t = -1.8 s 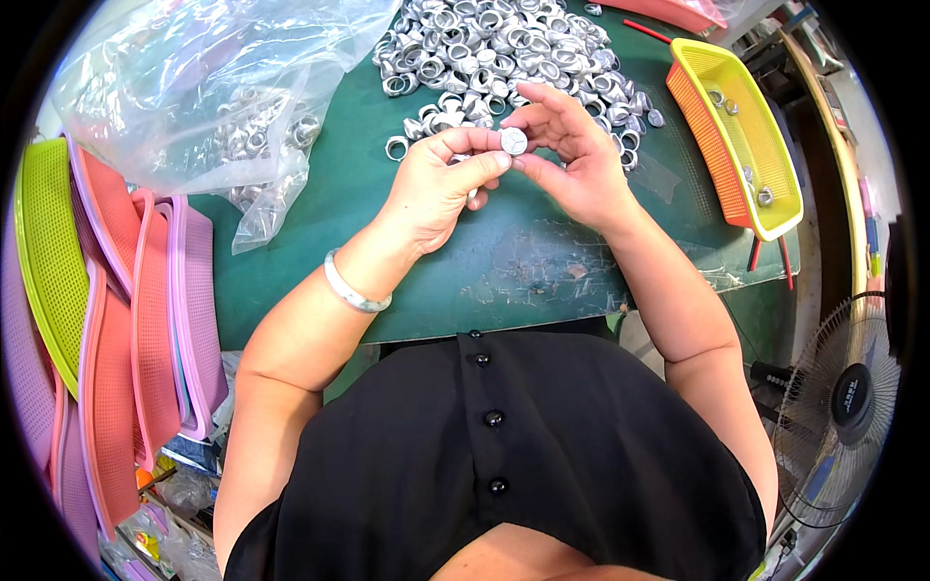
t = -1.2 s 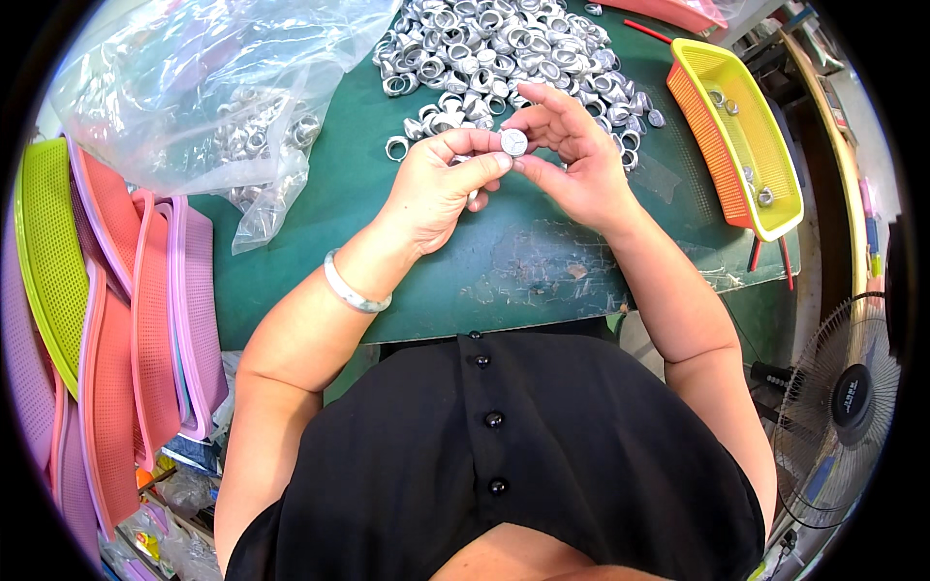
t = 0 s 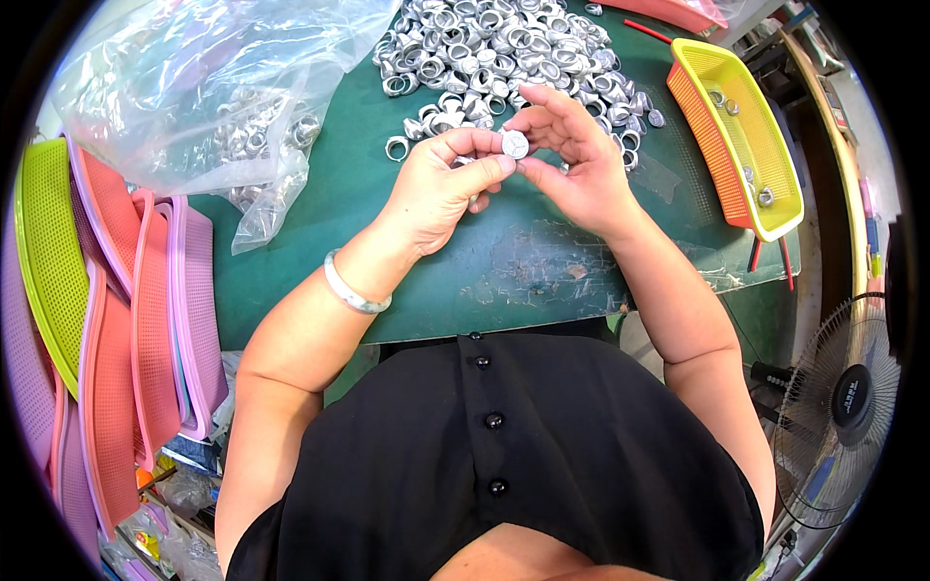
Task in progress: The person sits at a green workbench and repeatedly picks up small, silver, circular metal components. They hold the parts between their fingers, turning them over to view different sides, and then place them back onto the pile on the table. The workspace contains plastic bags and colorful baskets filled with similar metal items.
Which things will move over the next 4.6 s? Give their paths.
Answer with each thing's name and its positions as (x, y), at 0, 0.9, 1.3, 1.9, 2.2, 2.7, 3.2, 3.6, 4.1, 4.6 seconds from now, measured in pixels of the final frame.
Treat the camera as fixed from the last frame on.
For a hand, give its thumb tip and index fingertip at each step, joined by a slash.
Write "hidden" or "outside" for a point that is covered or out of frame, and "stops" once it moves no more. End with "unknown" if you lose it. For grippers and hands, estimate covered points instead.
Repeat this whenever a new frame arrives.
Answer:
small handful of silver rings: hidden (474, 194) (473, 194) (471, 193) (462, 159) (462, 161) (468, 189) stops
left hand: (505, 161)/(509, 149) (502, 148)/(511, 145) (499, 147)/(511, 140) (504, 156)/(509, 117) (507, 162)/(507, 114) (511, 162)/(504, 113) (489, 142)/(503, 124) (495, 148)/(502, 127) stops

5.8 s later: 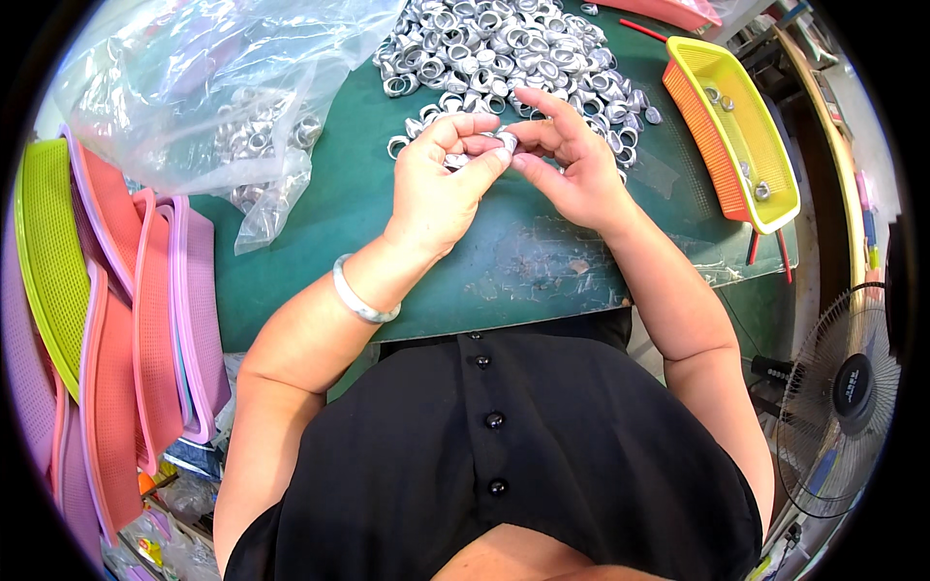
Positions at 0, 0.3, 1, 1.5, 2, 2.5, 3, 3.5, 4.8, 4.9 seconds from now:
silver signet ring: (506, 142) (510, 143) (509, 146) (506, 149) (455, 63) outside outside outside (514, 57) (513, 64)
small handful of silver rings: (458, 161) (462, 165) (466, 169) (428, 125) (372, 68) (299, 4) (364, 1) (420, 36) (489, 114) (488, 117)
left hand: (505, 154)/(496, 125) (506, 157)/(502, 121) (505, 161)/(506, 120) (506, 149)/(510, 130) outside outside outside outside (467, 79)/(488, 35) (468, 74)/(487, 41)
right hand: (517, 160)/(519, 92) (523, 155)/(524, 89) (526, 154)/(516, 95) (524, 157)/(520, 102) (536, 138)/(527, 100) (534, 137)/(526, 104) (535, 140)/(527, 106) (551, 126)/(550, 87) (522, 159)/(571, 61) (527, 153)/(583, 59)

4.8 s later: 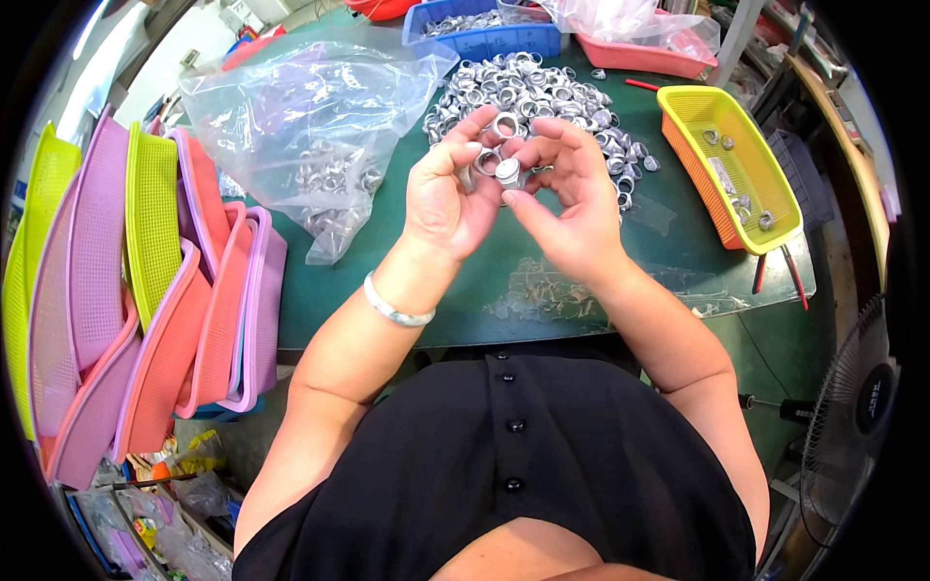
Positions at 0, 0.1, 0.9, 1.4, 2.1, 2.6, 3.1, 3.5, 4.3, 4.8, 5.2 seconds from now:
small handful of silver rings: (491, 167) (491, 169) (515, 169) (506, 151) hidden hidden hidden hidden hidden hidden hidden
clear plastic bag of rings: (308, 134) (308, 134) (308, 134) (308, 134) (314, 156) (309, 149) (312, 152) (347, 160) (287, 156) stops
left hand: (472, 143)/(490, 110) (473, 139)/(490, 114) (510, 166)/(522, 141) (498, 142)/(512, 120) (267, 117)/(263, 118) (229, 129)/(225, 126) (207, 170)/(213, 166) (289, 150)/(298, 104) (503, 205)/(499, 175) (491, 193)/(495, 178) (490, 193)/(496, 174)
right hand: (509, 196)/(534, 123) (513, 192)/(539, 120) (528, 189)/(585, 114) (529, 191)/(563, 126) (514, 167)/(503, 140) (350, 46)/(370, 32) outside (463, 136)/(444, 114) (523, 191)/(513, 153) (516, 197)/(507, 156) (515, 197)/(508, 147)

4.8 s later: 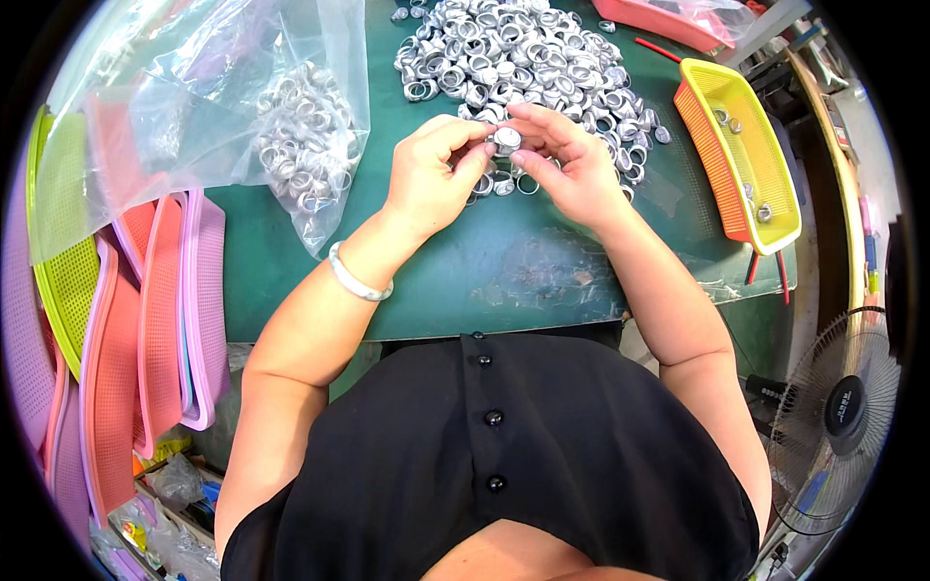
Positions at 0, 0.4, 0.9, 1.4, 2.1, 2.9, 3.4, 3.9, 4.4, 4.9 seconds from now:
left hand: (485, 150)/(492, 132) (484, 150)/(493, 127) (488, 152)/(497, 134) (504, 171)/(498, 160) (508, 170)/(505, 165) (501, 166)/(506, 161) (500, 158)/(508, 159) (505, 157)/(514, 157) (485, 143)/(506, 152) (487, 145)/(505, 139)
right hand: (516, 158)/(511, 107) (517, 159)/(520, 97) (523, 156)/(534, 93) (517, 172)/(519, 95) (516, 177)/(521, 96) (517, 174)/(521, 96) (517, 174)/(520, 98) (514, 177)/(520, 99) (515, 172)/(526, 96) (516, 170)/(532, 92)

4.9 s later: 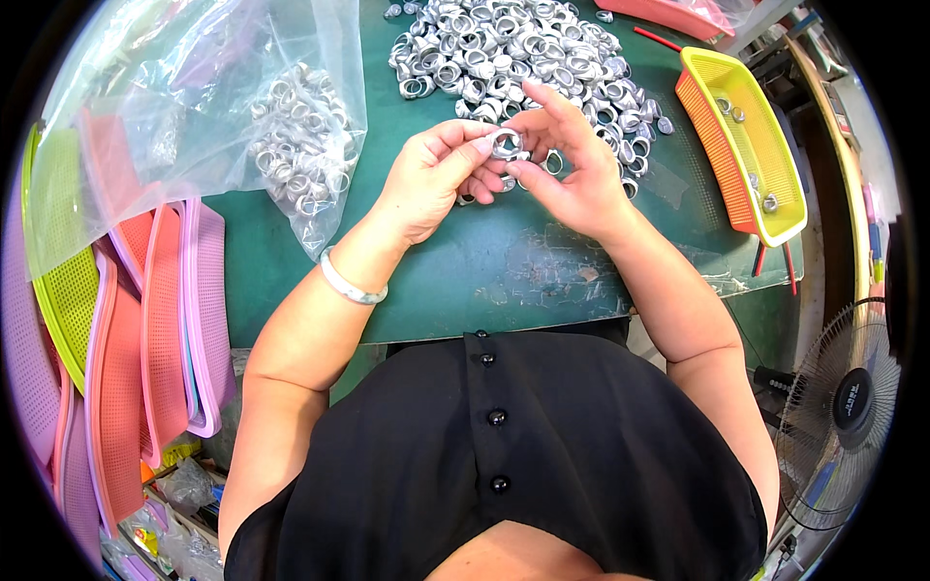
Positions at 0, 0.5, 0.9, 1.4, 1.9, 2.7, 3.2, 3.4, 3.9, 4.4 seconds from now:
silver signet ring: (506, 144) (508, 144) (499, 138) (443, 152) (459, 166) hidden hidden hidden hidden hidden
left hand: (485, 141)/(504, 134) (494, 152)/(503, 121) (477, 135)/(501, 117) (441, 114)/(468, 121) (502, 161)/(502, 157) (493, 148)/(499, 148) (495, 146)/(501, 149) (489, 141)/(501, 151) (494, 147)/(504, 131) (492, 146)/(506, 134)
right hand: (516, 166)/(529, 86) (518, 162)/(536, 82) (523, 158)/(539, 82) (524, 187)/(495, 142) (526, 158)/(526, 94) (514, 166)/(522, 90) (516, 162)/(526, 91) (518, 159)/(527, 89) (520, 160)/(529, 90) (524, 154)/(530, 90)

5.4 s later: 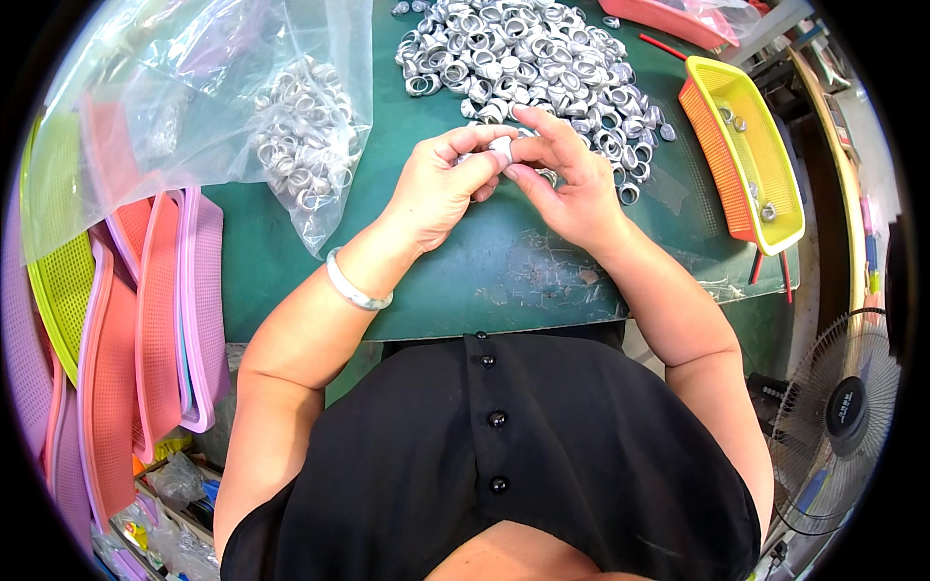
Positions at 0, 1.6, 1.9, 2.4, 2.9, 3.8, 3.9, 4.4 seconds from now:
silver signet ring: (501, 148) (501, 158) (501, 162) (507, 166) (504, 154) stops
left hand: (500, 154)/(517, 136) (500, 177)/(508, 139) (499, 180)/(510, 142) (501, 184)/(517, 144) (506, 177)/(518, 134) stops

